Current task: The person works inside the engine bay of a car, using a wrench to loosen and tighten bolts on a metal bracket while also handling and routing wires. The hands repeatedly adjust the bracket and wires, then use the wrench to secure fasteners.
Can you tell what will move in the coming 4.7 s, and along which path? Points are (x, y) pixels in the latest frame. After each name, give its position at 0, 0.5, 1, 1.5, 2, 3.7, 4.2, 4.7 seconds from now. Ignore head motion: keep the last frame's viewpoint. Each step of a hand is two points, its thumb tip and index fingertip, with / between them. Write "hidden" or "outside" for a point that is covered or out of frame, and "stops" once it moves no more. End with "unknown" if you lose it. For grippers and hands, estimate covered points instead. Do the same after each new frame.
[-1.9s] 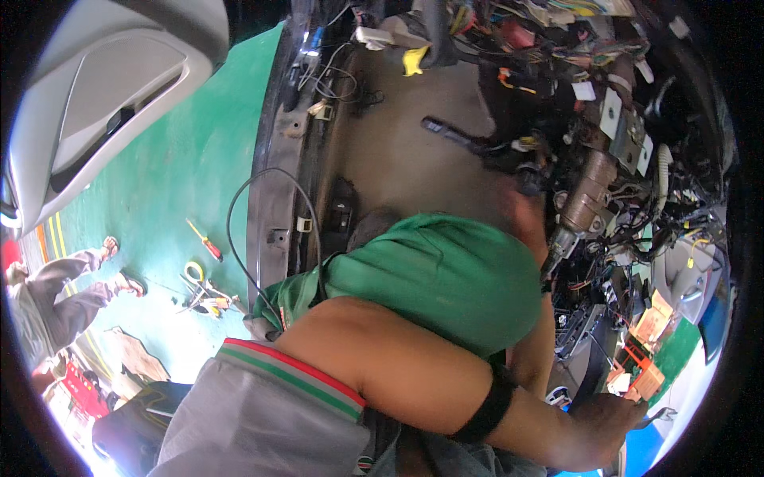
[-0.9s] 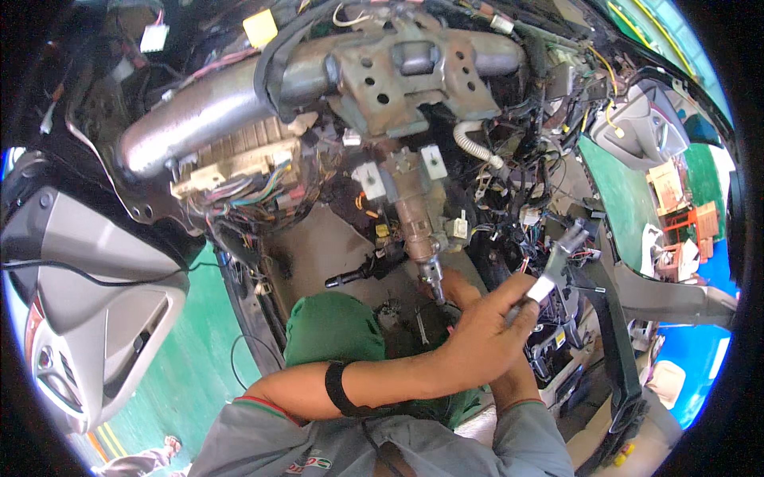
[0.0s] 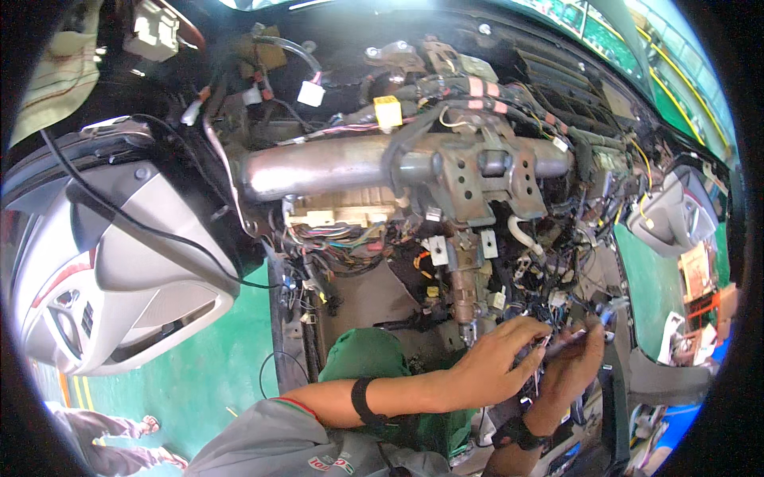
ratchet wrench with socket: (575, 334) (584, 336) (582, 320) (593, 228) (588, 227) (511, 332) (463, 353) (448, 356)
left hand: (540, 349)/(546, 328) (407, 162)/(385, 100) (413, 97)/(399, 93) (413, 89)/(400, 80) (447, 108)/(427, 79) unknown
right hand: (604, 326)/(587, 322) (557, 348)/(545, 357) (544, 339)/(532, 342) (581, 236)/(584, 232) (571, 247)/(574, 249) (446, 387)/(455, 384) (438, 373)/(443, 376) (442, 384)/(444, 384)

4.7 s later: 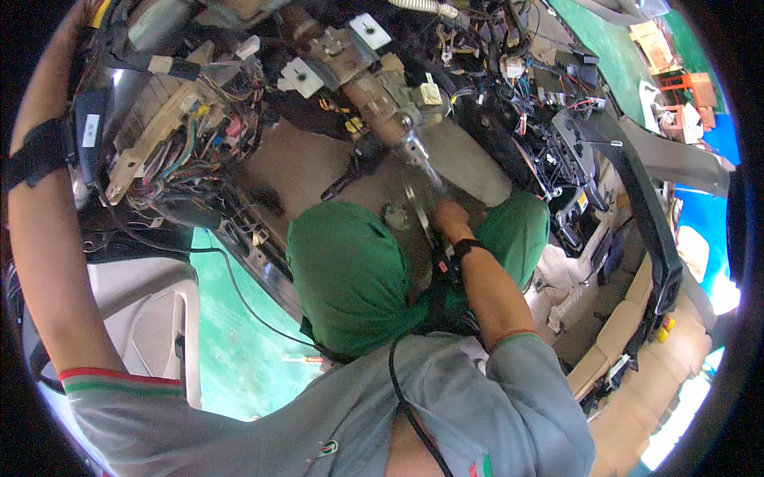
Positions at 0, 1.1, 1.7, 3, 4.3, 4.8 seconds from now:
right hand: (436, 214)/(439, 211) outside outside outside unknown

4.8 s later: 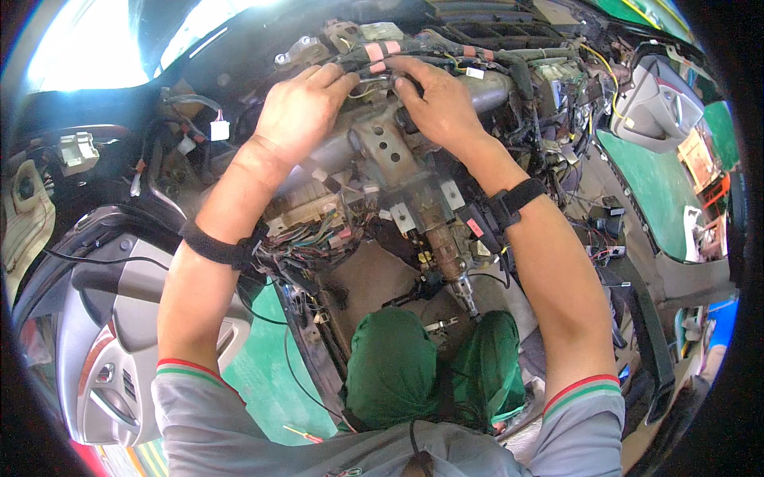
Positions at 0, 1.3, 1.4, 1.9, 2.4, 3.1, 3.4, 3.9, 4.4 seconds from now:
silver combination wrench: (368, 79) (361, 86) (360, 87) (359, 86) (360, 86) (360, 86) (360, 85) (359, 86) (331, 94)
left hand: (339, 92)/(353, 76) (325, 98)/(330, 91) (325, 107)/(332, 99) (328, 100)/(337, 87) (350, 93)/(329, 95) (346, 90)/(329, 93) (347, 88)/(330, 95) (343, 91)/(330, 93) (320, 87)/(318, 88)
right hand: (401, 81)/(394, 63) (403, 87)/(390, 71) (403, 87)/(390, 70) (402, 86)/(389, 71) (401, 87)/(388, 70) (394, 81)/(387, 72) (396, 82)/(389, 73) (393, 87)/(386, 70) (348, 108)/(348, 90)

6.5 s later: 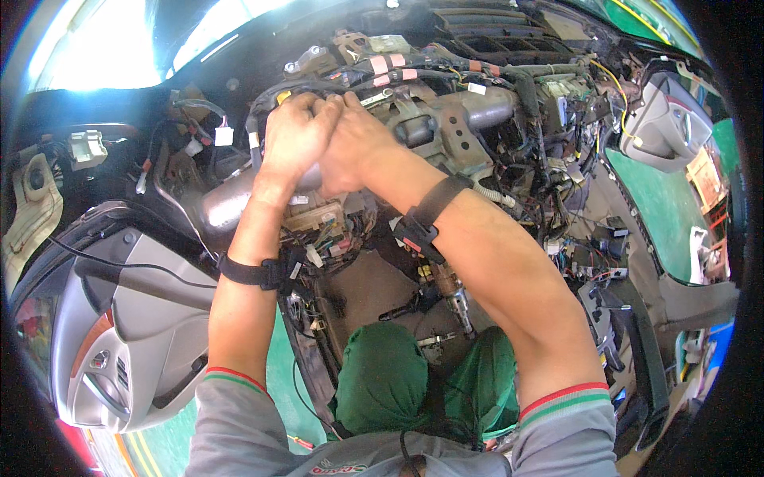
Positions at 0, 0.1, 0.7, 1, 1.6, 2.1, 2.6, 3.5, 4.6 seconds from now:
silver combination wrench: (370, 100) (369, 101) (371, 101) (373, 100) (382, 113) (387, 109) (384, 106) (380, 109) (361, 98)
left hand: (335, 99)/(321, 108) (335, 100)/(321, 108) (326, 105)/(321, 112) (316, 100)/(317, 105) (329, 111)/(333, 113) (354, 128)/(355, 103) (352, 125)/(355, 106) (303, 100)/(320, 101) (298, 99)/(312, 100)
right hand: (331, 185)/(314, 122) (329, 183)/(313, 123) (329, 186)/(319, 128) (320, 167)/(320, 128) (379, 164)/(363, 151) (398, 145)/(377, 124) (389, 143)/(373, 121) (393, 133)/(378, 115) (363, 127)/(364, 117)

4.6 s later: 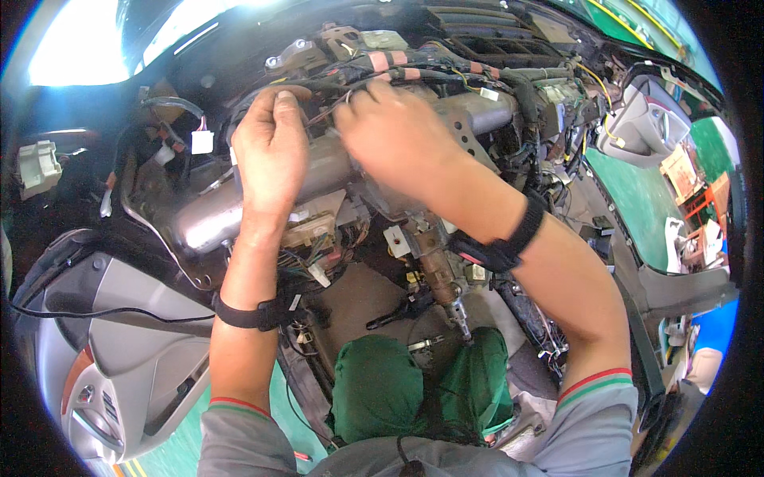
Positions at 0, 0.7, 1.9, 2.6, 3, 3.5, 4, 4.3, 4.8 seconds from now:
silver combination wrench: (358, 98) (390, 114) (425, 119) (419, 125) (424, 127) (423, 132) (448, 119) (456, 69) (347, 90)
left hand: (288, 98)/(302, 99) (342, 115)/(338, 101) (376, 93)/(378, 85) (380, 101)/(381, 91) (379, 100)/(377, 93) (374, 102)/(386, 85) (373, 95)/(391, 70) (397, 92)/(411, 52) (369, 98)/(372, 84)
right hand: (360, 131)/(360, 119) (403, 157)/(385, 138) (433, 131)/(426, 107) (433, 136)/(423, 113) (433, 138)/(426, 119) (434, 141)/(425, 118) (440, 125)/(441, 106) (438, 66)/(426, 55) (424, 98)/(405, 80)

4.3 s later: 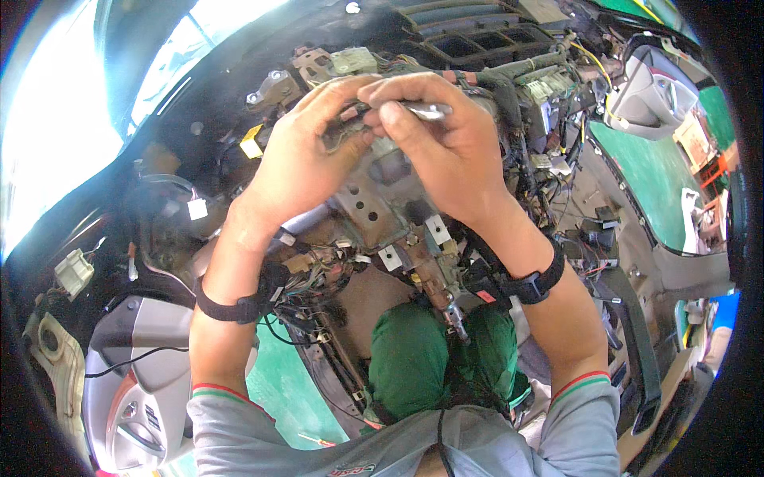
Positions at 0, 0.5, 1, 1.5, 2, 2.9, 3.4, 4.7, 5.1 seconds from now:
silver combination wrench: (406, 110) (317, 131) (330, 156) (325, 126) (332, 134) (364, 139) (406, 107) (350, 116) (348, 120)
black wiring harness with pink tape: (358, 101) (353, 94) (352, 93) (352, 96) (351, 97) (350, 97) (352, 98) (344, 119) (344, 119)
left hand: (360, 131)/(367, 89) (339, 135)/(340, 121) (344, 156)/(348, 139) (303, 130)/(303, 121) (311, 148)/(313, 140) (327, 131)/(335, 125) (324, 118)/(325, 105) (347, 130)/(353, 113) (346, 133)/(353, 112)
right hand: (385, 112)/(375, 99) (395, 122)/(374, 107) (395, 132)/(366, 117) (396, 133)/(368, 119) (397, 132)/(366, 119) (396, 124)/(389, 101) (430, 83)/(425, 96) (334, 85)/(363, 81) (332, 89)/(359, 84)

